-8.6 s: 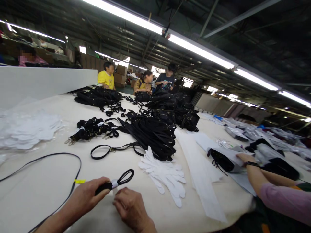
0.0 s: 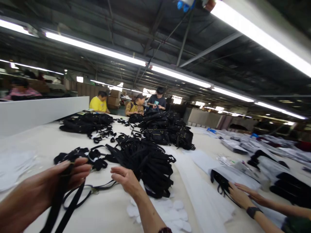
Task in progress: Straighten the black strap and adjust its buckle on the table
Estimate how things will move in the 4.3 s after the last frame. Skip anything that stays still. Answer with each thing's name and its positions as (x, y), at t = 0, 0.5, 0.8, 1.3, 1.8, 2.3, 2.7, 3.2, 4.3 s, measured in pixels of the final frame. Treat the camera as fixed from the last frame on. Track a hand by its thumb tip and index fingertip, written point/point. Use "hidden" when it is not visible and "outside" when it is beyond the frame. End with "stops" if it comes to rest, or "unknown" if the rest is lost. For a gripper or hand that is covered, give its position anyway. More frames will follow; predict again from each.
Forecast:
black strap with metal buckle: (61, 191) (69, 202) (60, 213) (46, 192) (39, 221) outside outside outside outside
left hand: (72, 162)/(82, 156) (71, 169)/(86, 161) (64, 173)/(78, 162) (43, 152)/(70, 134) (28, 152)/(50, 136) (21, 199)/(36, 185) (34, 224)/(40, 215) outside/(68, 211) outside
right hand: (111, 177)/(110, 170) (59, 223)/(69, 198) (67, 210)/(65, 206) (51, 205)/(43, 203) outside (142, 228)/(136, 202) outside/(145, 217) outside outside

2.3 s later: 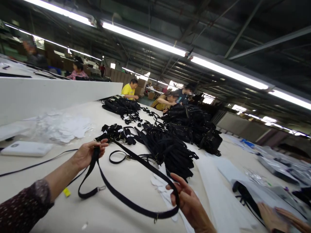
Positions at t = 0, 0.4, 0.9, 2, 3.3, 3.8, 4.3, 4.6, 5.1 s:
black strap with metal buckle: (121, 197) (126, 214) (127, 215) (113, 219) (111, 211) (116, 215) (109, 215) (109, 214) (109, 211)
left hand: (101, 145)/(106, 140) (102, 163)/(102, 160) (111, 173)/(117, 164) (87, 174)/(97, 175) (81, 188)/(74, 191) (93, 182)/(95, 170) (91, 177)/(98, 173) (85, 183)/(98, 181) (79, 189)/(84, 184)
right hand: (179, 191)/(171, 175) (177, 204)/(175, 188) (171, 219)/(167, 201) outside (132, 223)/(125, 219) (139, 229)/(132, 222) outside/(105, 231) outside outside

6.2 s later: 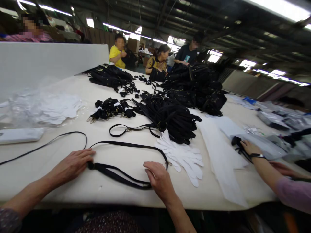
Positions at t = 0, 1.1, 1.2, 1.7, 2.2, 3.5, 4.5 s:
black strap with metal buckle: (121, 180) (115, 176) (115, 176) (112, 177) (113, 177) (120, 176) (110, 176)
left hand: (87, 163)/(93, 163) (94, 166)/(98, 169) (94, 166)/(98, 169) (88, 164)/(92, 165) (119, 150)/(120, 138) (120, 176)/(121, 175) (104, 155)/(110, 154)
right hand: (148, 170)/(143, 165) (116, 172)/(109, 170) (117, 173)/(110, 171) (117, 176)/(114, 173) (136, 184)/(133, 179) (160, 158)/(155, 149) (134, 181)/(129, 178)

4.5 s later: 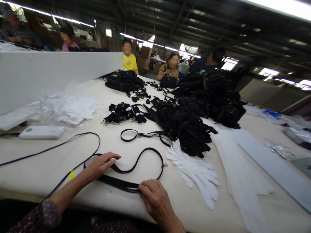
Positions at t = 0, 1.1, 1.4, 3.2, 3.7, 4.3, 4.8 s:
left hand: (115, 161)/(121, 160) (97, 179)/(104, 171) (100, 181)/(105, 176) unknown
right hand: (143, 193)/(138, 189) (147, 187)/(142, 188) (143, 192)/(141, 187) unknown

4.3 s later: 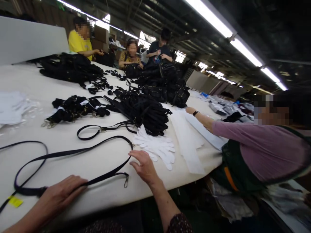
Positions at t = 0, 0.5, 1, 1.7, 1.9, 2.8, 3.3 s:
black strap with metal buckle: (86, 183) (87, 181) (93, 187) (80, 189) (80, 188) (83, 191) (86, 191)
left hand: (83, 190)/(87, 184) (86, 184)/(93, 172) (85, 190)/(94, 184) (53, 152)/(59, 145) (58, 151)/(61, 148) (68, 148)/(70, 143) (62, 145)/(62, 141)
right hand: (131, 162)/(128, 155) (121, 183)/(118, 182) (122, 173)/(120, 175) (123, 170)/(118, 171) (123, 170)/(118, 171) (121, 129)/(118, 130) (124, 145)/(121, 141)

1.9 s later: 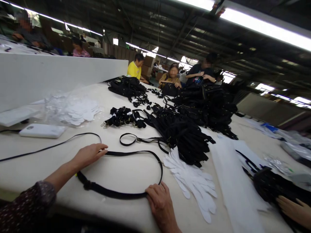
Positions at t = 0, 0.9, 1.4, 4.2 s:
black strap with metal buckle: (112, 194) (114, 199) (114, 199) (122, 182)
left hand: (106, 151)/(107, 149) (113, 151)/(114, 147) (108, 147)/(109, 144) unknown
right hand: (150, 194)/(145, 193) (156, 147)/(152, 148) (155, 166)/(152, 159) (172, 178)/(170, 167)

